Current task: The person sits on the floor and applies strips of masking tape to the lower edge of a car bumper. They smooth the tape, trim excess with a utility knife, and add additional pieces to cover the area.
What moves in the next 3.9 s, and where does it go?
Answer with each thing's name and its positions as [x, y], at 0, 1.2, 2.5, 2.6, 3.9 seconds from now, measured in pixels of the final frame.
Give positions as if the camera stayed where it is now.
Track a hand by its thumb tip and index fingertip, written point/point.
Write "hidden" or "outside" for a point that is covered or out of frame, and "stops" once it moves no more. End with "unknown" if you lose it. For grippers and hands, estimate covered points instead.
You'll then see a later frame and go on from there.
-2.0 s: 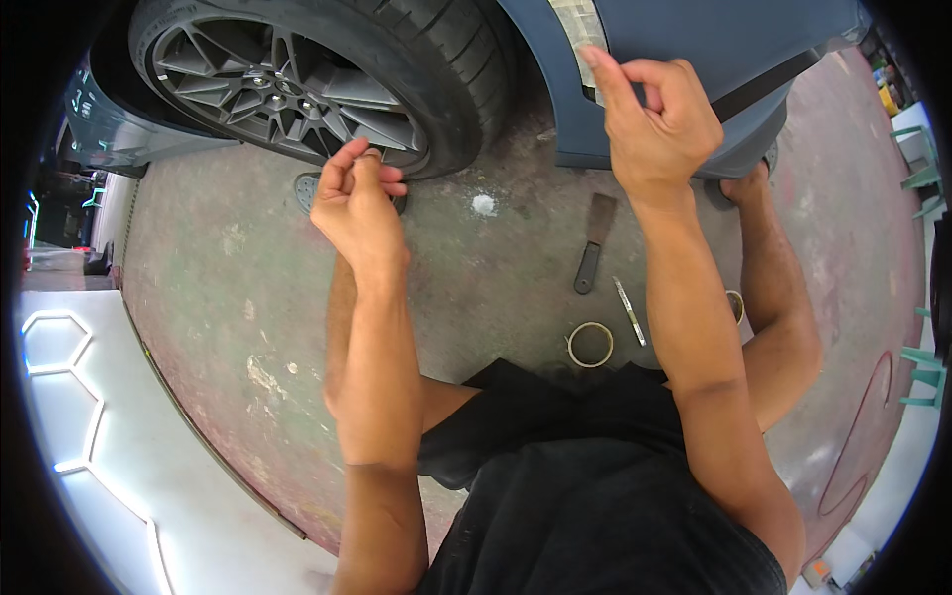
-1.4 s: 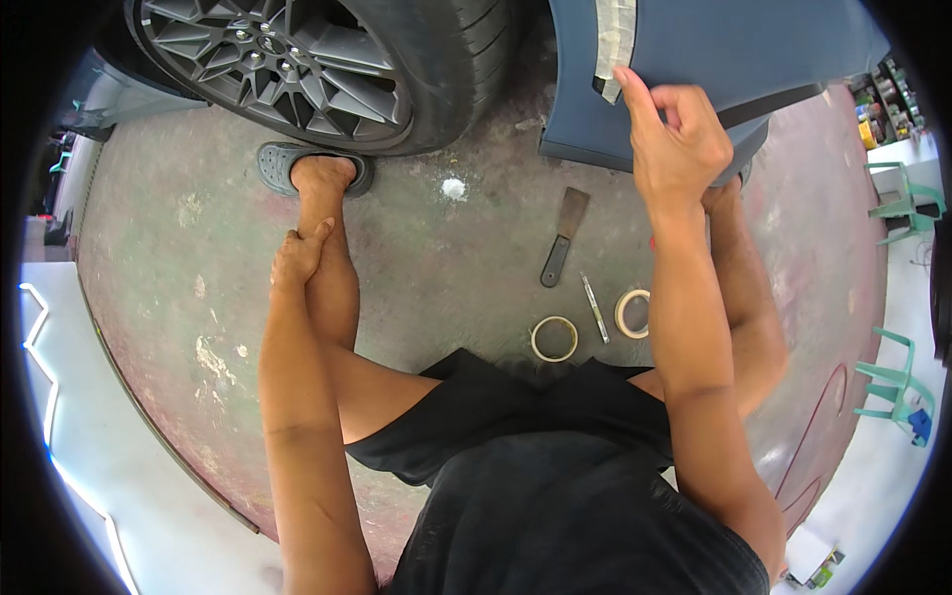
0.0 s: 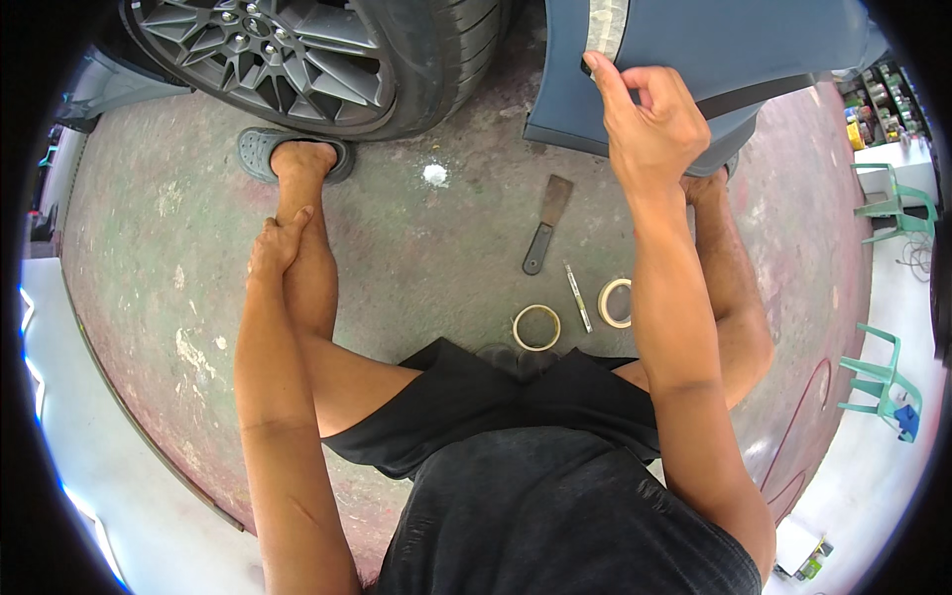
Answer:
right hand: [594, 62]/[626, 92] [598, 23]/[627, 49] [601, 31]/[625, 65] [599, 43]/[624, 74] [596, 57]/[632, 98]

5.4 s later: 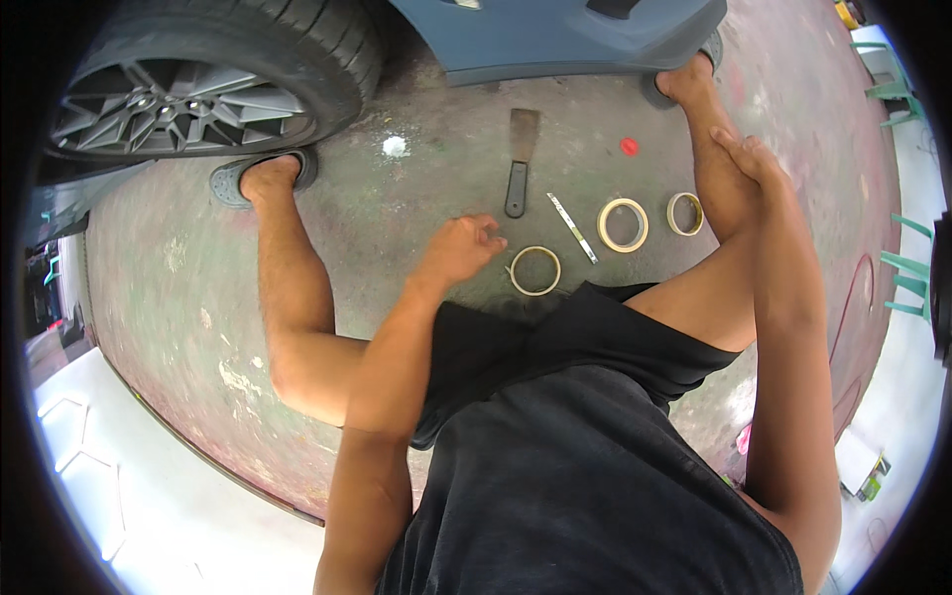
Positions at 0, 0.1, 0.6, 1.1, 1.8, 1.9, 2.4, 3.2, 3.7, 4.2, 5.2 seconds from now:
thin masking tape roll: [534, 271] [535, 270] [528, 262] [511, 228] [523, 223] [523, 228] [529, 218] [510, 213] [513, 217] [518, 227] [525, 244]
short piece of masking tape: hidden hidden hidden hidden hidden hidden hidden hidden [493, 213] [488, 215] [419, 186]
left hand: [502, 243]/[490, 230] [515, 254]/[496, 245] [511, 253]/[501, 253] [469, 204]/[482, 209] [494, 217]/[496, 216] [496, 218]/[496, 218] [488, 211]/[485, 216] [488, 203]/[477, 206] [489, 205]/[479, 208] [486, 209]/[472, 196] [419, 180]/[408, 170]
right hand: [710, 130]/[742, 150] [713, 133]/[744, 153] [622, 180]/[619, 151] [516, 258]/[507, 191] [527, 254]/[509, 191] [529, 254]/[509, 190] [534, 228]/[514, 180] [508, 227]/[493, 190] [510, 215]/[504, 219] [493, 217]/[499, 227] [501, 258]/[497, 245]

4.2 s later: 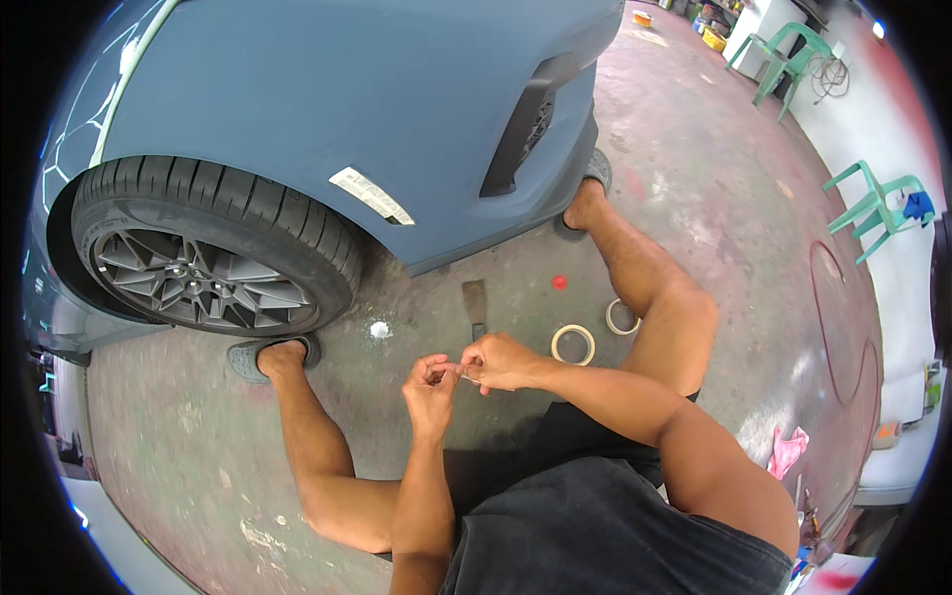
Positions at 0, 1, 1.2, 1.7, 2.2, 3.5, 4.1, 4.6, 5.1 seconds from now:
thin masking tape roll: [484, 373] [497, 387] [495, 390] [486, 397] stops
short piece of masking tape: [458, 369] [403, 358] [408, 346] [421, 344] [417, 328] [414, 261] [386, 248] [394, 242] [391, 235]
left hand: [456, 365]/[444, 358] [402, 353]/[392, 347] [404, 350]/[397, 340] [415, 344]/[413, 333] [405, 326]/[403, 314] [400, 280]/[419, 287] [381, 252]/[384, 251] [375, 245]/[379, 243] [375, 232]/[376, 236]
right hand: [462, 369]/[469, 376] [481, 404]/[476, 396] [475, 398]/[475, 399] [431, 350]/[431, 339] [432, 332]/[432, 330] [430, 264]/[429, 252] [429, 260]/[420, 250] [411, 251]/[406, 255] [406, 245]/[402, 253]

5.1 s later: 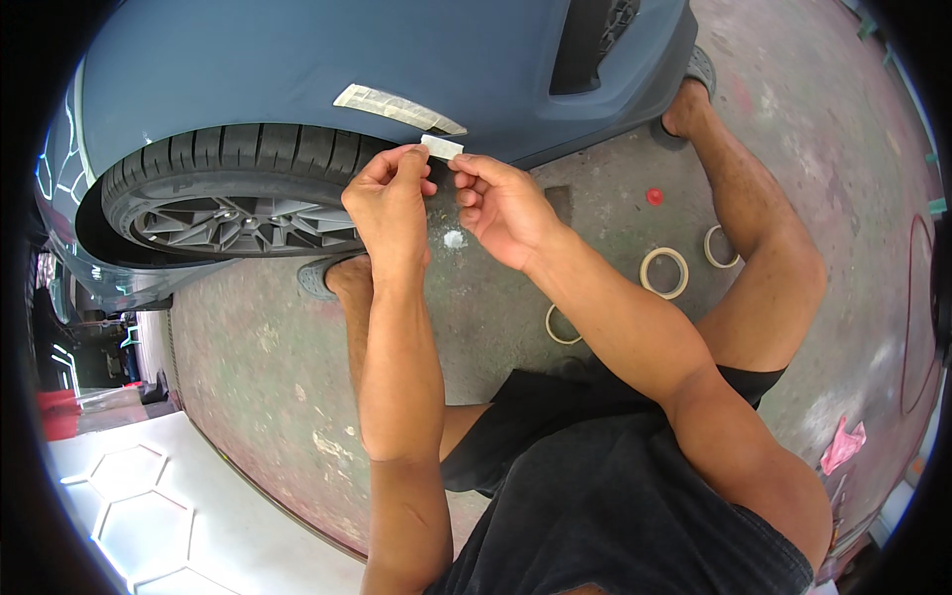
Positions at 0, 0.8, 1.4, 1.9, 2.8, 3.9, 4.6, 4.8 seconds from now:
right hand: [462, 157]/[459, 166] [455, 157]/[459, 166] [451, 157]/[455, 168] [457, 152]/[452, 163] [449, 150]/[450, 163] stops

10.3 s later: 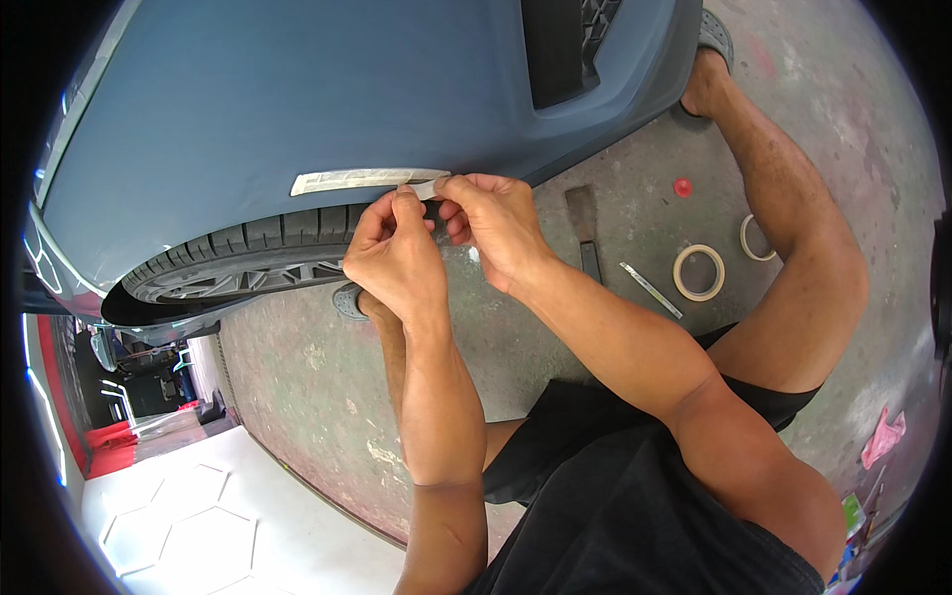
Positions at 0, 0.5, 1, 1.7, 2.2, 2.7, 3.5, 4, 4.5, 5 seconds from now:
short piece of masking tape: [421, 189] [421, 190] [421, 191] [419, 191] [419, 189] [423, 188] [425, 182] [429, 170] stops
left hand: [403, 190]/[410, 190] [402, 189]/[410, 190] [404, 189]/[411, 190] [400, 190]/[409, 191] [398, 189]/[406, 192] [401, 190]/[414, 191] [404, 195]/[416, 183] [331, 298]/[323, 295] [409, 322]/[388, 336] [408, 322]/[387, 338]

